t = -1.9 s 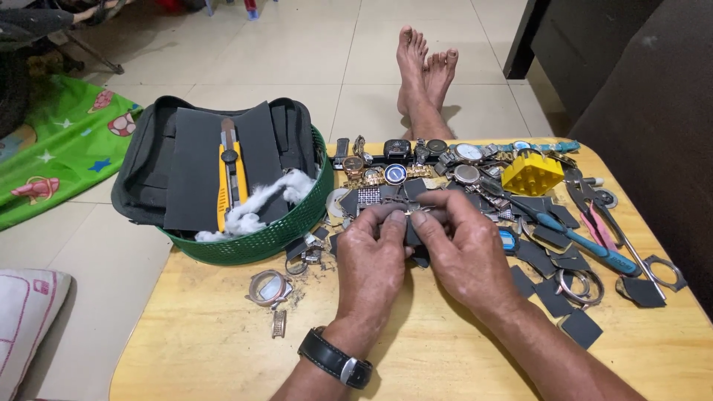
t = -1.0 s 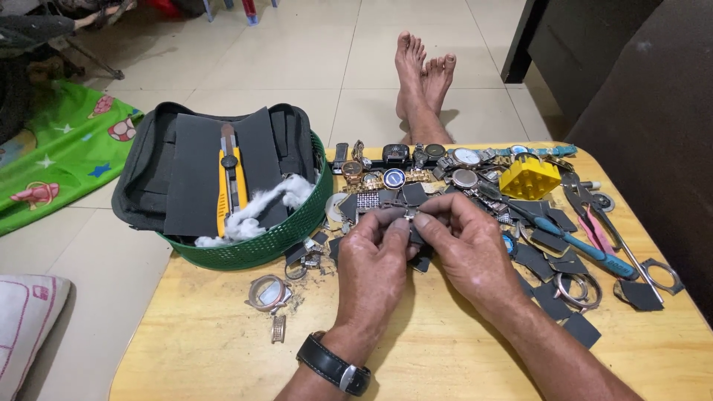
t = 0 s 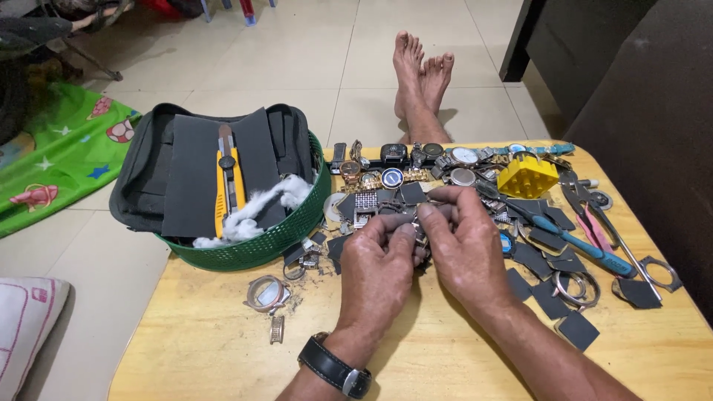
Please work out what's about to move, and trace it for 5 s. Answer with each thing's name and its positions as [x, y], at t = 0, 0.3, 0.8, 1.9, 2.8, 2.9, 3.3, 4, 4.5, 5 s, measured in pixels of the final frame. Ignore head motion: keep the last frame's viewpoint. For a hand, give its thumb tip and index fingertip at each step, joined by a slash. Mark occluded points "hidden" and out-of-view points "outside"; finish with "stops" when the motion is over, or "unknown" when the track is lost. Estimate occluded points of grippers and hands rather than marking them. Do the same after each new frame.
silver metal watch case: [419, 231] [417, 233] [408, 222] [412, 229] [411, 229] [416, 233] [409, 222] [405, 217] stops
left hand: [412, 236]/[418, 226] [410, 237]/[417, 227] [399, 232]/[410, 221] [398, 230]/[410, 220] [398, 229]/[409, 221] [401, 231]/[413, 222] [398, 229]/[410, 221] [406, 231]/[403, 207] [410, 227]/[409, 213] [402, 229]/[390, 202]
right hand: [425, 213]/[432, 196] [421, 216]/[426, 204] [416, 218]/[415, 212] [417, 215]/[428, 202] [419, 217]/[424, 204] [418, 214]/[421, 204] [414, 221]/[420, 202] [420, 220]/[424, 202] [419, 224]/[420, 210] [419, 228]/[425, 203]

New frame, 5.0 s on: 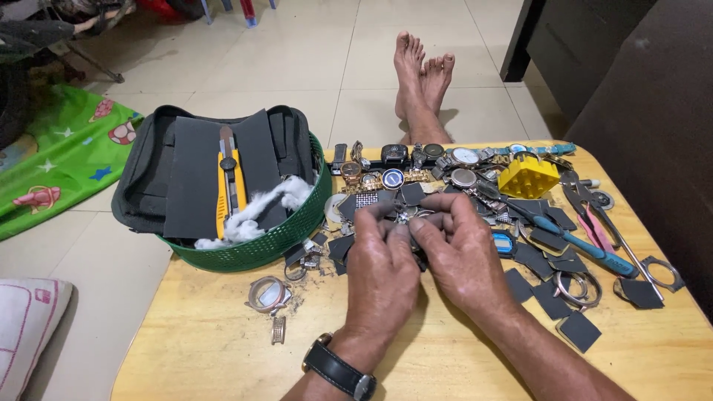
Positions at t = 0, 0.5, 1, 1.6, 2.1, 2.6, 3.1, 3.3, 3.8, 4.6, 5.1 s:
silver metal watch case: [403, 218] [416, 227] [416, 226] [411, 223] [409, 222] [414, 224] [404, 220] [406, 221] [415, 227] [402, 220] [407, 222]
small dark sandpaper piece: [421, 215] [430, 211] hidden hidden [425, 215] [422, 222] [418, 229] [420, 233] [427, 228] [418, 238] [424, 228]
left hand: [403, 231]/[390, 203] [418, 243]/[410, 208] [416, 244]/[411, 218] [411, 240]/[391, 203] [414, 240]/[401, 212] [418, 244]/[406, 211] [408, 237]/[395, 207] [413, 239]/[401, 214] [421, 245]/[411, 217] [402, 231]/[394, 210] [414, 241]/[400, 208]
right hand: [419, 229]/[426, 204] [425, 221]/[428, 203] [427, 225]/[428, 212] [425, 226]/[428, 203] [422, 225]/[418, 210] [425, 215]/[430, 200] [415, 230]/[411, 216] [419, 223]/[413, 211] [425, 214]/[425, 199] [415, 216]/[415, 208] [424, 217]/[422, 211]

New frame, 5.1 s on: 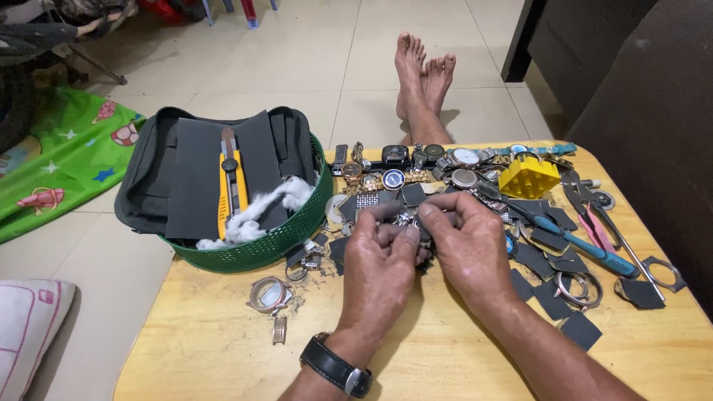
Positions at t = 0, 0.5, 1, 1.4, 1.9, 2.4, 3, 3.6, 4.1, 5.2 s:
right hand: [425, 216]/[423, 211] [426, 211]/[428, 209] [427, 212]/[427, 206] [423, 214]/[424, 210] [425, 216]/[426, 210] [423, 216]/[425, 209] [425, 215]/[430, 208] [430, 210]/[437, 210] [428, 211]/[435, 213] [431, 214]/[438, 203]

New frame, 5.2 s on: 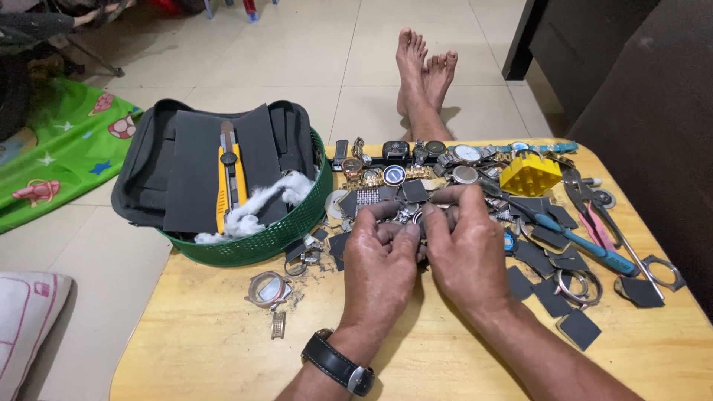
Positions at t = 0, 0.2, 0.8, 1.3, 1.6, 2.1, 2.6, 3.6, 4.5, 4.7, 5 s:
left hand: [415, 235]/[402, 207] [413, 234]/[399, 206] [414, 233]/[400, 206] [415, 235]/[402, 206] [418, 235]/[404, 207] [416, 234]/[404, 209] [418, 237]/[404, 207] [418, 239]/[405, 207] [418, 235]/[404, 207] [410, 229]/[394, 199] [403, 225]/[391, 202]
right hand: [431, 211]/[438, 199] [430, 212]/[436, 199] [428, 213]/[435, 203] [430, 210]/[438, 198] [433, 206]/[442, 196] [426, 212]/[435, 203] [433, 208]/[438, 198] [427, 209]/[434, 209] [425, 211]/[432, 209] [419, 218]/[424, 217] [425, 207]/[422, 208]

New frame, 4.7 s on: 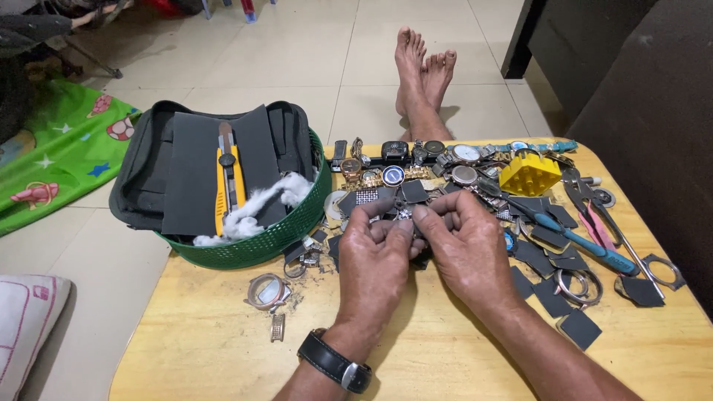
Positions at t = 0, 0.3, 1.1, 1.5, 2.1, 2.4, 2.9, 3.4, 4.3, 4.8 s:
small dark sandpaper piece: [419, 226] [419, 225] [432, 227] [419, 231] [419, 228] [420, 228] [419, 225] [440, 230] [426, 229] [426, 225]
left hand: [409, 230]/[393, 200] [403, 226]/[391, 203] [408, 227]/[398, 205] [401, 225]/[392, 205] [411, 230]/[399, 207] [412, 233]/[398, 206] [403, 225]/[393, 205] [408, 230]/[400, 208] [411, 232]/[398, 208] [416, 233]/[407, 209]
right hand: [419, 218]/[424, 217] [425, 207]/[421, 209] [431, 211]/[426, 194] [411, 224]/[404, 210] [418, 218]/[415, 216] [418, 220]/[415, 217] [422, 206]/[419, 207] [430, 207]/[426, 196] [419, 214]/[419, 205] [422, 215]/[427, 200]

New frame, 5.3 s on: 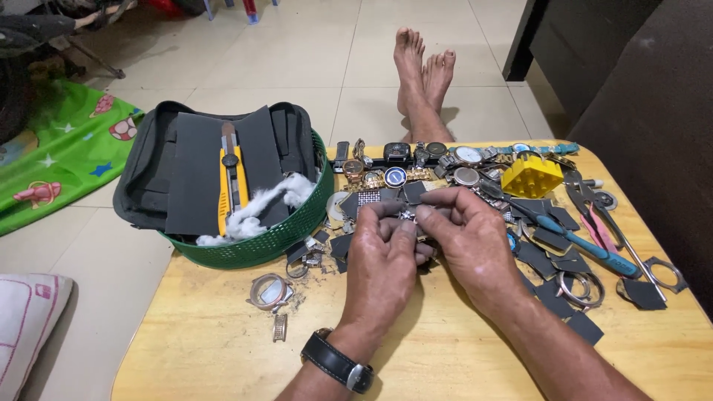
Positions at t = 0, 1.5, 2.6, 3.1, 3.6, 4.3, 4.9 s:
silver metal watch case: [409, 217] [417, 228] [416, 225] [431, 225] [414, 224] [426, 225] [418, 226]
small dark sandpaper piece: [423, 227] [424, 221] [428, 227] [440, 209] [421, 231] [431, 214] [425, 231]
left hand: [412, 230]/[403, 205] [407, 227]/[417, 221] [403, 225]/[411, 221] [418, 228]/[421, 224] [408, 230]/[416, 214] [420, 232]/[426, 222] [416, 229]/[420, 219]
right hand: [422, 219]/[421, 201] [424, 208]/[432, 199] [425, 214]/[432, 195] [443, 200]/[450, 194] [422, 210]/[430, 196] [429, 208]/[437, 195] [423, 217]/[431, 192]

